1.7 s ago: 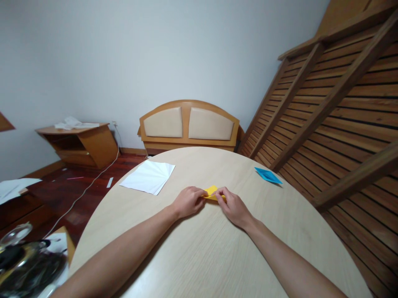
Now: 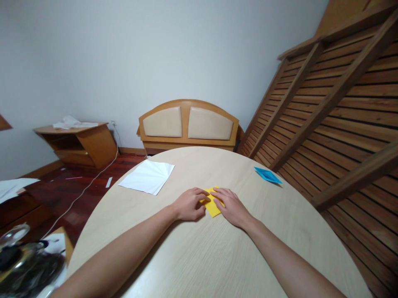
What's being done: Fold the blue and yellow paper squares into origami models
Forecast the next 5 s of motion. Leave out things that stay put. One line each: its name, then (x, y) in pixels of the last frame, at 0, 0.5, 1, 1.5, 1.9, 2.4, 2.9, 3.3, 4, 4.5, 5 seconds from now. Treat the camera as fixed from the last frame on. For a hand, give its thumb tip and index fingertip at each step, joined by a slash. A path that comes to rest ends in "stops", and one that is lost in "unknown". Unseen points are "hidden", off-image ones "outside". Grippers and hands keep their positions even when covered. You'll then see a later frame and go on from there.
yellow origami paper: (211, 200) (208, 198) (207, 197) (207, 194) (207, 193) (208, 194) (206, 189) (206, 194) (209, 195) stops
left hand: (204, 208)/(212, 203) (202, 205)/(207, 202) (199, 207)/(206, 204) (206, 207)/(209, 206) (205, 201)/(204, 203) (202, 199)/(205, 193) (203, 197)/(204, 196) (207, 205)/(205, 193) (208, 212)/(209, 194) (207, 217)/(214, 196) (208, 215)/(215, 197)
right hand: (215, 199)/(209, 194) (213, 210)/(208, 200) (213, 205)/(208, 205) (212, 206)/(210, 204) (213, 202)/(210, 203) (216, 198)/(216, 200) (212, 208)/(207, 206) (215, 202)/(208, 201) (223, 198)/(211, 193) (219, 202)/(214, 204) (218, 202)/(213, 204)

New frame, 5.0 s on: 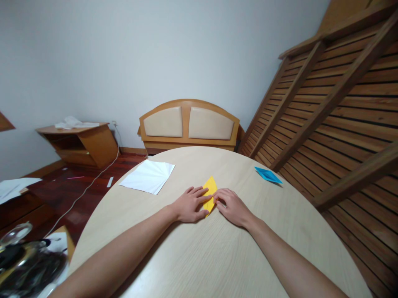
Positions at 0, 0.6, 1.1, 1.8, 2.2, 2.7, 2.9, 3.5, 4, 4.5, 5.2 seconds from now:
left hand: (208, 214)/(215, 197) (207, 217)/(215, 197) (208, 215)/(214, 197) (208, 206)/(212, 194) (207, 203)/(210, 187) (204, 198)/(208, 188) (203, 198)/(208, 188) (202, 202)/(205, 197) (202, 195)/(202, 195) (200, 193)/(199, 189) (197, 196)/(200, 184)
right hand: (218, 202)/(213, 203) (216, 200)/(211, 190) (211, 216)/(208, 192) (214, 203)/(210, 190) (214, 201)/(211, 189) (219, 199)/(211, 191) (222, 204)/(213, 195) (221, 197)/(219, 196) (221, 199)/(220, 196) (218, 194)/(219, 192) (218, 195)/(219, 192)

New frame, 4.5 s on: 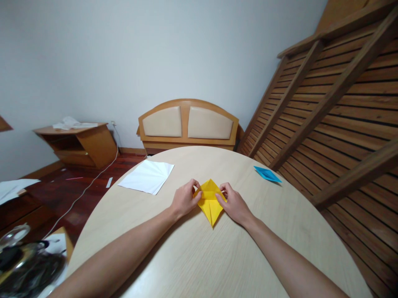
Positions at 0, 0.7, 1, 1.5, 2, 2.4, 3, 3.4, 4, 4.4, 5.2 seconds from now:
yellow origami paper: (210, 201) (209, 201) (211, 201) (212, 204) (214, 204) (213, 204) (209, 209) (210, 203) (202, 191) (202, 192) (205, 197)
left hand: (199, 193)/(199, 189) (196, 196)/(199, 184) (203, 194)/(201, 193) (203, 191)/(206, 194) (201, 194)/(204, 195) (201, 194)/(203, 194) (200, 195)/(200, 192) (207, 202)/(214, 196) (203, 198)/(204, 189) (203, 199)/(204, 190) (204, 199)/(201, 186)
right hand: (217, 194)/(219, 192) (217, 195)/(218, 192) (217, 194)/(218, 193) (217, 192)/(219, 192) (217, 194)/(217, 191) (218, 196)/(216, 192) (207, 217)/(208, 204) (209, 207)/(207, 201) (216, 200)/(213, 190) (216, 201)/(210, 193) (215, 198)/(212, 194)

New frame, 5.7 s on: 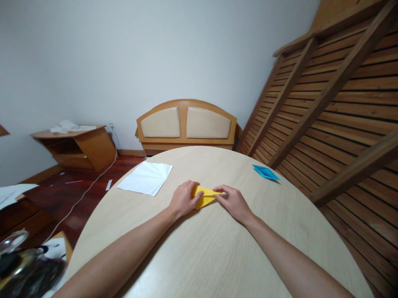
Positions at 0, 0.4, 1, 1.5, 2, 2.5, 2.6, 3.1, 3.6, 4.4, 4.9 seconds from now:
yellow origami paper: (204, 196) (204, 197) (204, 195) (202, 193) (200, 190) (198, 187) (197, 187) (201, 193) stops
left hand: (201, 191)/(200, 186) (203, 193)/(202, 189) (203, 191)/(202, 192) (205, 193)/(206, 188) (204, 192)/(204, 194) (202, 193)/(203, 196) (203, 194)/(203, 196) (205, 194)/(203, 195) (205, 193)/(205, 194) stops

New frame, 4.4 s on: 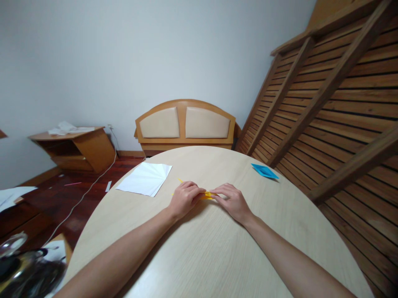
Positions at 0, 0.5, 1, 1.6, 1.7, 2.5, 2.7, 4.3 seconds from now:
yellow origami paper: (201, 193) (202, 193) (202, 192) (197, 189) (196, 189) (195, 190) stops
left hand: (205, 193)/(205, 192) (205, 193)/(206, 192) (204, 193)/(205, 193) (203, 196)/(207, 194) (204, 199)/(207, 195) (201, 202)/(208, 200) stops
right hand: (211, 196)/(209, 193) (212, 194)/(211, 194) (213, 194)/(211, 194) (214, 196)/(211, 197) (215, 198)/(211, 199) (211, 208)/(209, 204) (209, 206)/(209, 205) (211, 201)/(210, 203)

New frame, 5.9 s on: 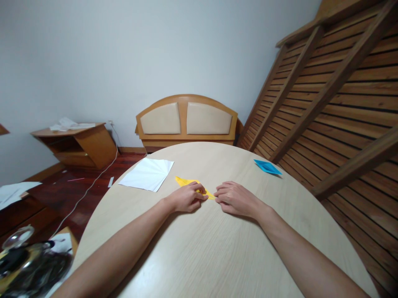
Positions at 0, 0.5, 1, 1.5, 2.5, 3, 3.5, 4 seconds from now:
left hand: (201, 202)/(211, 202) (200, 202)/(210, 202) (196, 199)/(198, 201) (196, 200)/(201, 201) (198, 199)/(201, 201) (199, 203)/(209, 199) (195, 198)/(194, 203) (195, 196)/(195, 198)

